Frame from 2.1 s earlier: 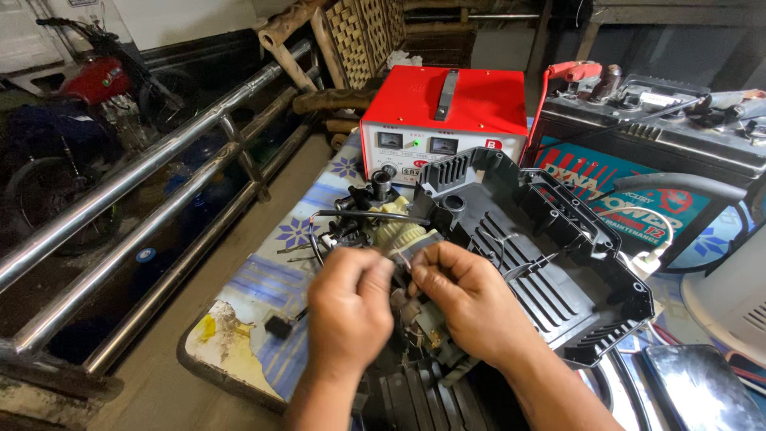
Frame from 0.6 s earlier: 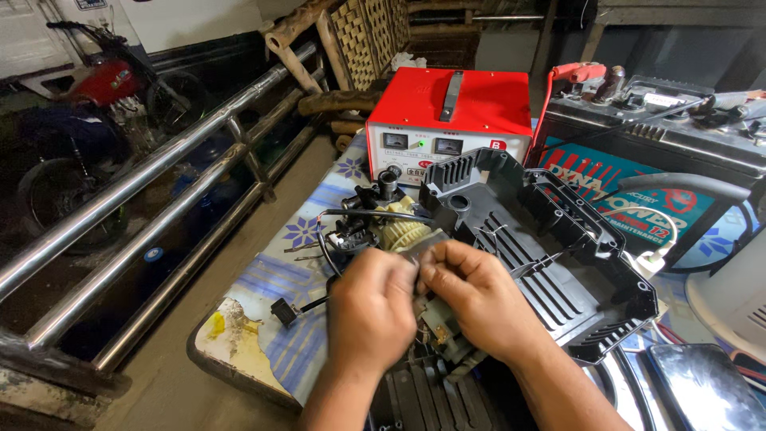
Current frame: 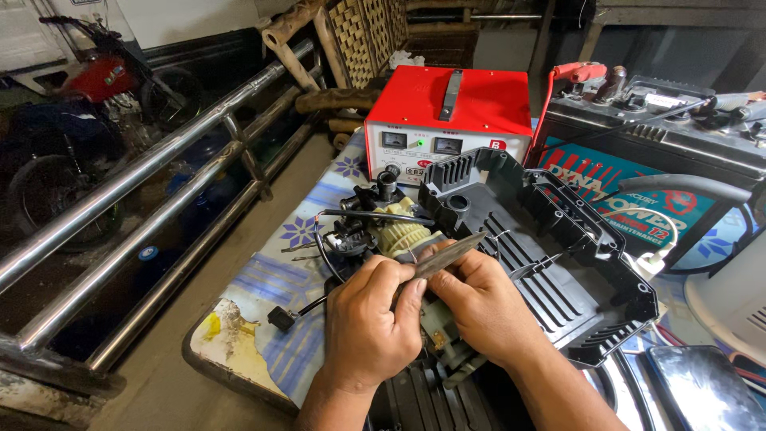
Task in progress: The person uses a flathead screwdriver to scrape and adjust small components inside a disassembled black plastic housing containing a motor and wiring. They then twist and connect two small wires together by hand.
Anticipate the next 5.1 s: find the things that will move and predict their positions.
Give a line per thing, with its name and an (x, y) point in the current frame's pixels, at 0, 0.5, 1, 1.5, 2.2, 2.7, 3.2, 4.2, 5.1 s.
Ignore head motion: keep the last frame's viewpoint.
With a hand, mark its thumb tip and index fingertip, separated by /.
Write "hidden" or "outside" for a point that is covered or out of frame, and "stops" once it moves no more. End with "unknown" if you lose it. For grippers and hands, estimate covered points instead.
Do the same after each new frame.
metal scraping blade with orange handle: (433, 262) (366, 221) (370, 216) (359, 230) (366, 245) (345, 255) (379, 257) (325, 347) (325, 347)
thin copper wires: (421, 266) (416, 269) (425, 260) (420, 260) (444, 266) (445, 259) (447, 266) (450, 278) (441, 260)
left hand: (421, 277)/(410, 274) (365, 244)/(359, 245) (366, 243)/(357, 233) (348, 257)/(340, 248) (362, 266)/(353, 259) (344, 241)/(339, 239) (370, 273)/(365, 260) (446, 291)/(443, 282) (439, 270)/(433, 268)
right hand: (426, 269)/(417, 273) (425, 275)/(421, 281) (428, 274)/(426, 267) (428, 275)/(420, 257) (454, 281)/(453, 255) (451, 279)/(453, 262) (454, 283)/(455, 264) (465, 279)/(464, 273) (507, 265)/(505, 245)

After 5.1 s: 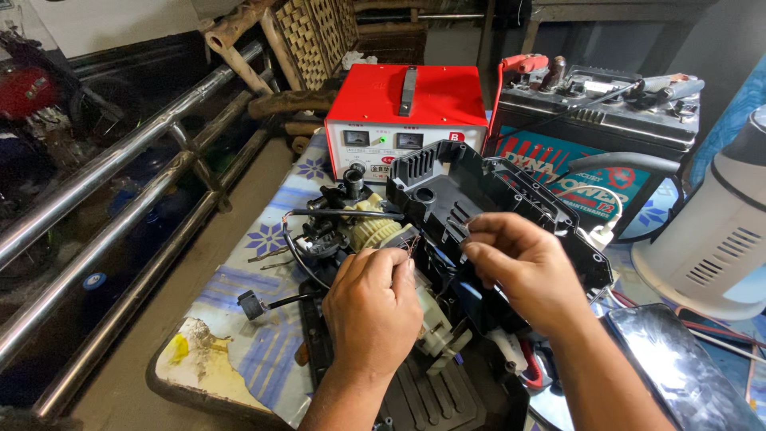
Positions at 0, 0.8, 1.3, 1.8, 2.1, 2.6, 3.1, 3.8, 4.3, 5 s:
right hand: (473, 249)/(469, 231) (423, 251)/(424, 240) (420, 266)/(420, 256) (422, 257)/(416, 232) (419, 262)/(411, 239) (421, 260)/(423, 250) (422, 267)/(421, 253) (418, 273)/(411, 253) (422, 266)/(414, 255) (423, 264)/(415, 260)

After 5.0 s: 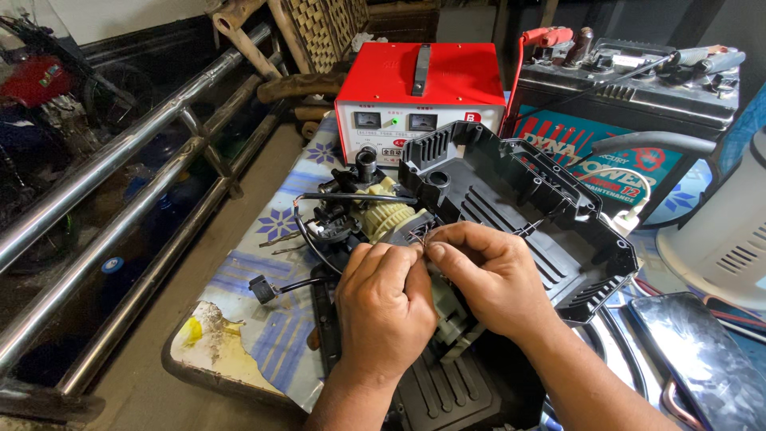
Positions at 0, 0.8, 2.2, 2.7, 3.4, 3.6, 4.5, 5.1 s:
right hand: (436, 251)/(427, 246) (438, 242)/(424, 250) (440, 253)/(435, 231) (436, 256)/(433, 237) (437, 259)/(433, 247) (442, 259)/(442, 258) (446, 252)/(438, 261) (457, 247)/(452, 229)

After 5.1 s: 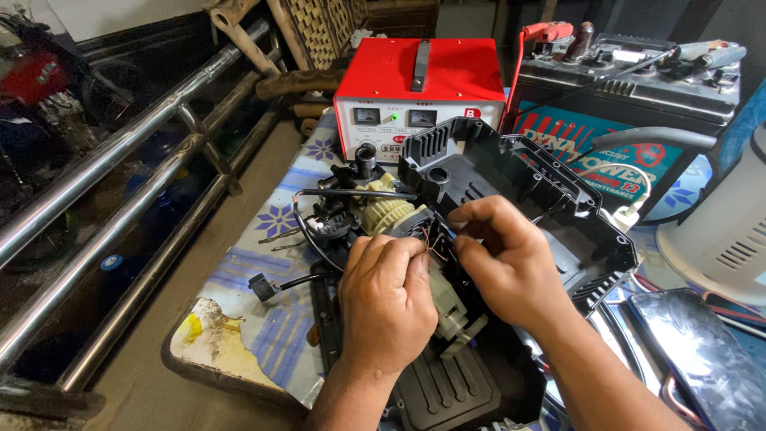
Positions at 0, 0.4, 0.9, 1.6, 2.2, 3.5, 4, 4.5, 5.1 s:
right hand: (460, 244)/(455, 226) (442, 262)/(440, 240) (442, 248)/(439, 262) (443, 259)/(429, 231) (436, 257)/(430, 238) (435, 256)/(437, 236) (438, 247)/(445, 251) (449, 248)/(450, 230) (442, 254)/(433, 230)

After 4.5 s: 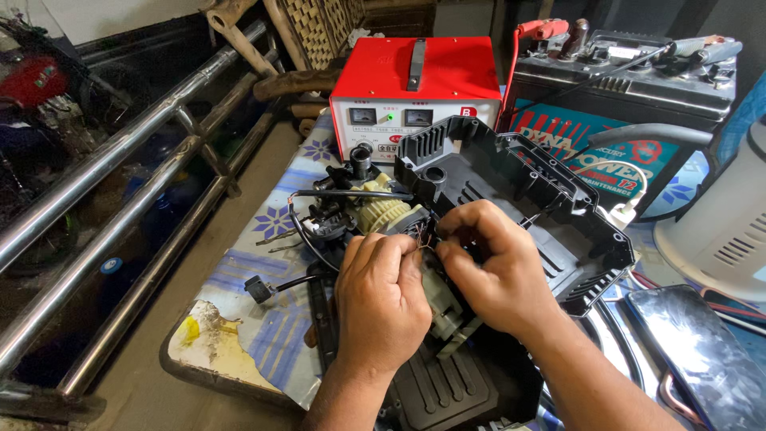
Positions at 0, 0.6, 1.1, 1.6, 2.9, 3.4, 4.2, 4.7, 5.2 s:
right hand: (445, 249)/(446, 230) (438, 255)/(428, 231) (437, 253)/(433, 243) (439, 249)/(435, 255) (443, 247)/(433, 244) (439, 241)/(440, 264) (436, 258)/(437, 240) (437, 248)/(435, 254) (441, 243)/(445, 265)

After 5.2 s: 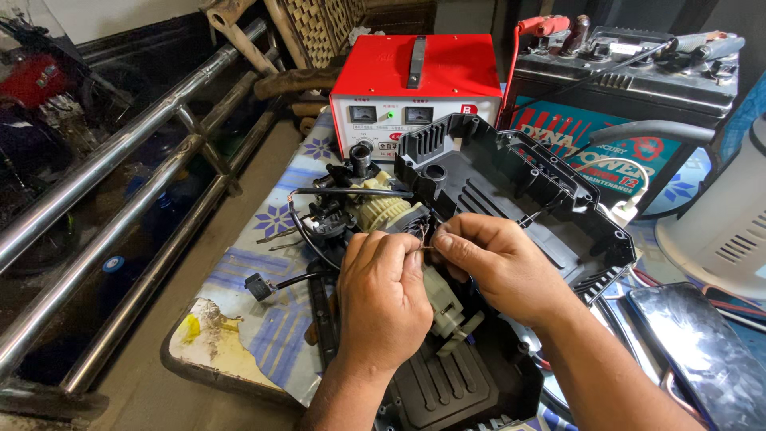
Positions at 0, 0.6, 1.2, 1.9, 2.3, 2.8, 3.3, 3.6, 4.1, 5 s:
right hand: (440, 240)/(444, 262) (437, 251)/(444, 232) (433, 248)/(432, 232) (438, 247)/(433, 226) (432, 250)/(431, 230) (438, 241)/(432, 243) (442, 239)/(430, 239) (441, 240)/(435, 252) (446, 237)/(436, 233) (442, 254)/(427, 233)

